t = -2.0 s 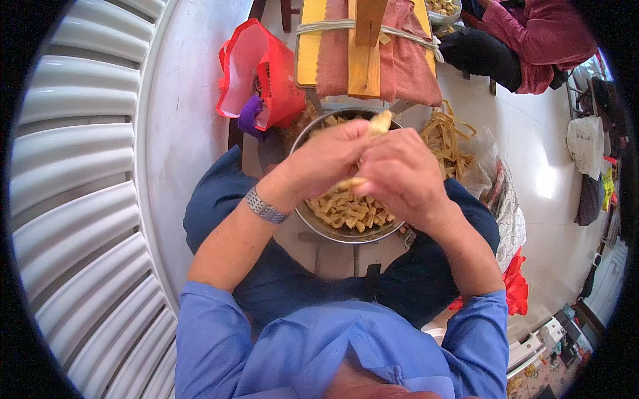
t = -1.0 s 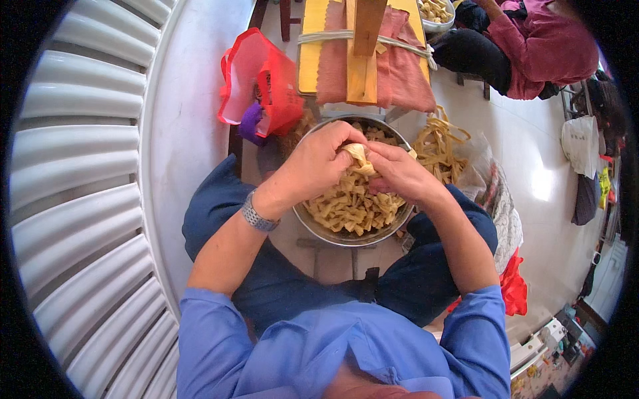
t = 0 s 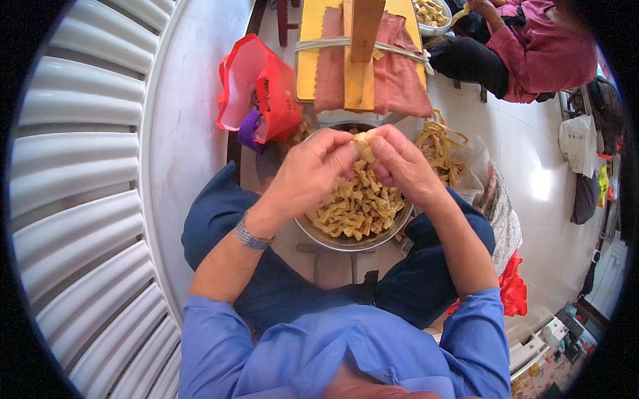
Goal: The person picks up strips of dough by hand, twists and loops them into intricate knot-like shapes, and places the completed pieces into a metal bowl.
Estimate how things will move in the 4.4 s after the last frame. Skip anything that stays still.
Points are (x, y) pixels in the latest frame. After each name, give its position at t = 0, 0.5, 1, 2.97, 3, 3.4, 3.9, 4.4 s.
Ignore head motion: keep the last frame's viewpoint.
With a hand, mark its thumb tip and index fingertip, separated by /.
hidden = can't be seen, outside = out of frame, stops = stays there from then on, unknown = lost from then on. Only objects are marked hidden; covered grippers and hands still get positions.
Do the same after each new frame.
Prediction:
long dough strip: (363, 144) (353, 136) (356, 163) (439, 106) (439, 106) (441, 133) (429, 170) (404, 153)
left hand: (353, 149)/(353, 146) (317, 126)/(315, 125) (348, 182)/(354, 157) (406, 214)/(398, 206) (407, 213)/(400, 207) (445, 240)/(443, 228) (357, 272)/(352, 265) (348, 289)/(344, 290)
right hand: (374, 136)/(362, 145) (375, 146)/(375, 150) (353, 173)/(354, 168) (442, 108)/(433, 106) (442, 111)/(434, 109) (448, 146)/(440, 137) (431, 180)/(425, 185) (412, 172)/(411, 171)

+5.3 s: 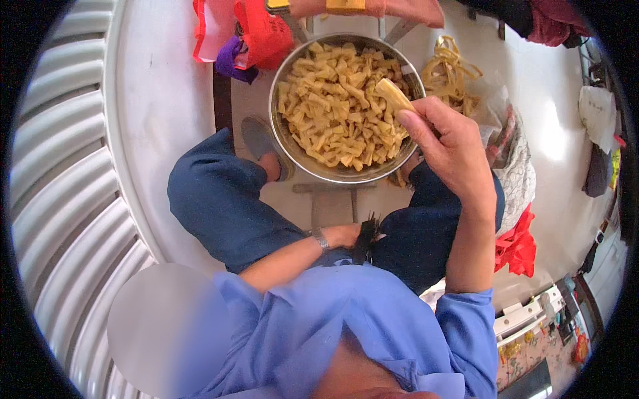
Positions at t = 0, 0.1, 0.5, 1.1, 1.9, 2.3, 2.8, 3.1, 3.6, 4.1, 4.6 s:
metal bowl of dough knots: (346, 108) (346, 108) (346, 108) (346, 108) (346, 108) (346, 108) (346, 108) (348, 110) (349, 110) (356, 130) (337, 148)
yellow-topped stool with wooden cutter and cloth: (354, 5) (354, 5) (354, 5) (354, 5) (354, 5) (354, 5) (354, 5) (354, 5) (354, 5) (354, 5) outside
long dough strip: (393, 97) (391, 101) (396, 97) (404, 115) (389, 115) (431, 88) (447, 53) (424, 79) (422, 85) (422, 99) (444, 38)
small low seat with metal legs: (333, 196) (335, 199) (339, 217) (338, 194) (334, 200) stops
left hand: (372, 247)/(383, 236) (370, 252)/(387, 240) (384, 253)/(379, 249) (377, 239)/(377, 229) (360, 250)/(370, 244) (339, 210)/(335, 194) (299, 57)/(289, 51) (292, 39)/(275, 37) (285, 79)/(279, 72) (299, 104)/(287, 97) outside/(279, 3)
right hand: (405, 119)/(413, 120) (402, 122)/(411, 123) (408, 113)/(414, 114) (413, 134)/(426, 138) (398, 132)/(415, 135) (435, 107)/(444, 110) (441, 64)/(455, 69) (418, 89)/(435, 81) (420, 98)/(423, 92) (421, 117)/(426, 109) (443, 13)/(439, 23)

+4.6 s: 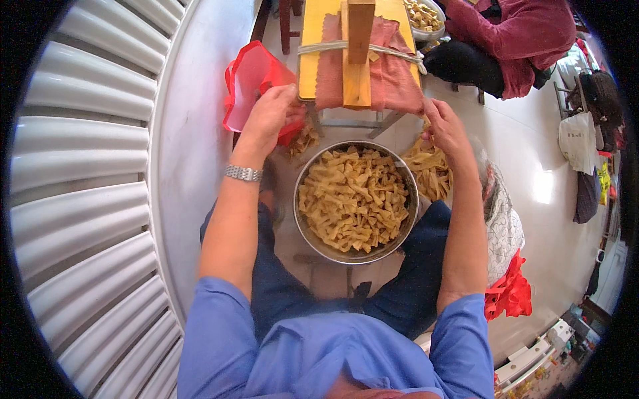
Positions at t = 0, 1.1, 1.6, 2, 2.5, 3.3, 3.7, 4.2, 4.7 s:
yellow-topped stool with wooden cutter and cloth: (358, 57) (349, 74) stops
long dough strip: (426, 120) (431, 118) (354, 153) (355, 153) (341, 183) (357, 133) (362, 208) (372, 186) (363, 179)
left hand: (293, 87)/(300, 91) (288, 108)/(289, 116) (335, 121)/(344, 110) (347, 135)/(359, 145) (367, 152)/(400, 158) (355, 132)/(378, 130) (380, 163)/(397, 161) (362, 199)/(368, 196) (356, 177)/(364, 158)
right hand: (425, 100)/(423, 106) (410, 121)/(414, 133) (375, 163)/(370, 149) (367, 156)/(364, 142) (364, 188)/(352, 175) (366, 193)/(342, 174) (360, 201)/(347, 189) (370, 168)/(375, 169) (361, 155)/(357, 168)

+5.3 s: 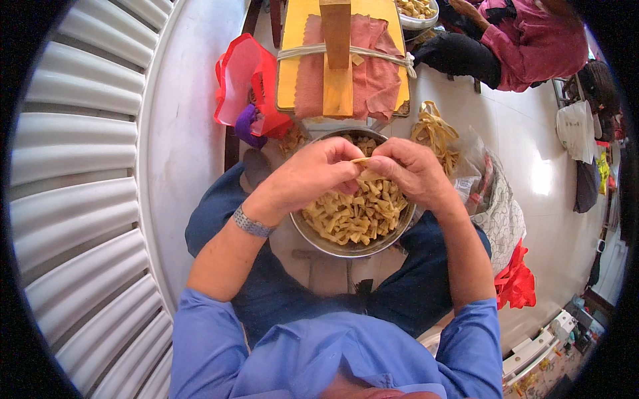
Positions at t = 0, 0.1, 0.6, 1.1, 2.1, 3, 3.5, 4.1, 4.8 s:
long dough strip: (361, 161) (366, 156) (357, 142) (352, 164) (349, 88) (325, 195) (351, 161) (350, 152) (344, 152)
left hand: (363, 164)/(364, 163) (358, 156)/(358, 154) (346, 143)/(345, 148) (343, 177)/(359, 144) (323, 86)/(325, 82) (368, 163)/(385, 150) (343, 155)/(350, 143) (340, 160)/(362, 129) (327, 143)/(333, 138)
right hand: (371, 161)/(376, 160) (373, 154)/(371, 163) (366, 145)/(367, 145) (349, 173)/(351, 159) (378, 102)/(375, 89) (335, 201)/(330, 182) (361, 147)/(361, 162) (364, 141)/(363, 151) (361, 155)/(364, 163)

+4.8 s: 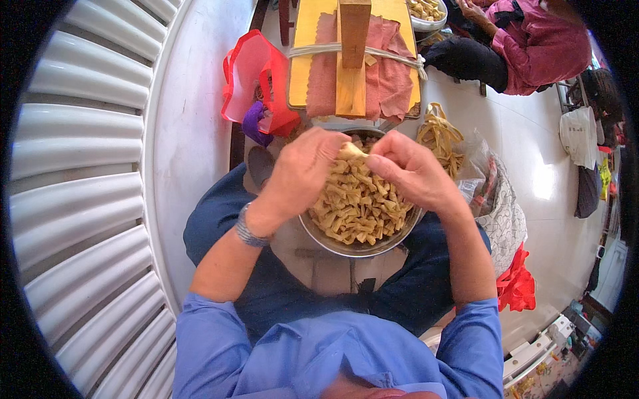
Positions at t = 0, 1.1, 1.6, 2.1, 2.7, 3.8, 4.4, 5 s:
long dough strip: (354, 152) (359, 88) (354, 155) (354, 188) (367, 165) (358, 161) (351, 199) (366, 110)
left hand: (339, 142)/(344, 138) (337, 82)/(337, 80) (342, 111)/(352, 154) (393, 158)/(407, 154) (358, 164)/(363, 152) (349, 174)/(358, 153) (335, 200)/(325, 205) (338, 106)/(334, 101)
right hand: (372, 155)/(374, 163) (381, 98)/(383, 90) (370, 152)/(364, 141) (358, 199)/(356, 181) (373, 147)/(368, 167) (370, 164)/(376, 162) (370, 201)/(388, 203) (378, 105)/(390, 108)

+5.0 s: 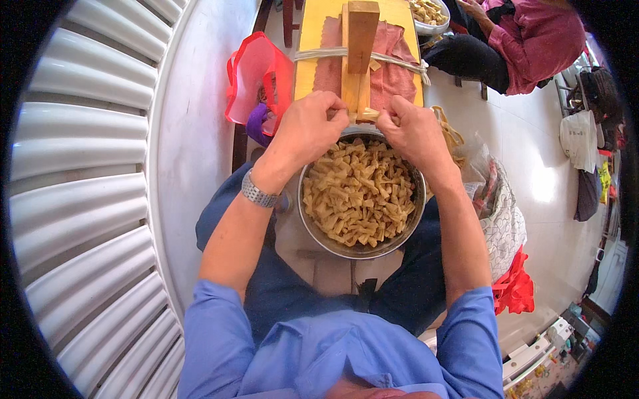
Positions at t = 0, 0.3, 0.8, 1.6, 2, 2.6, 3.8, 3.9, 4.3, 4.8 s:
long dough strip: (369, 115) (357, 117) (312, 247) (364, 171) (362, 148) (363, 157) (359, 115) (363, 95) (377, 112) (309, 228)
left hand: (342, 110)/(338, 105) (348, 118)/(350, 144) (391, 163)/(403, 174) (357, 165)/(364, 155) (349, 159)/(369, 130) (351, 146)/(356, 142) (334, 116)/(341, 108) (337, 96)/(340, 88) (341, 113)/(332, 119) (377, 166)/(391, 161)
right hand: (382, 110)/(393, 113) (373, 133)/(377, 124) (349, 230)/(329, 218) (369, 158)/(365, 172) (369, 150)/(368, 151) (375, 151)/(374, 165) (383, 124)/(386, 122) (386, 104)/(389, 100) (386, 113)/(394, 116) (337, 216)/(332, 209)

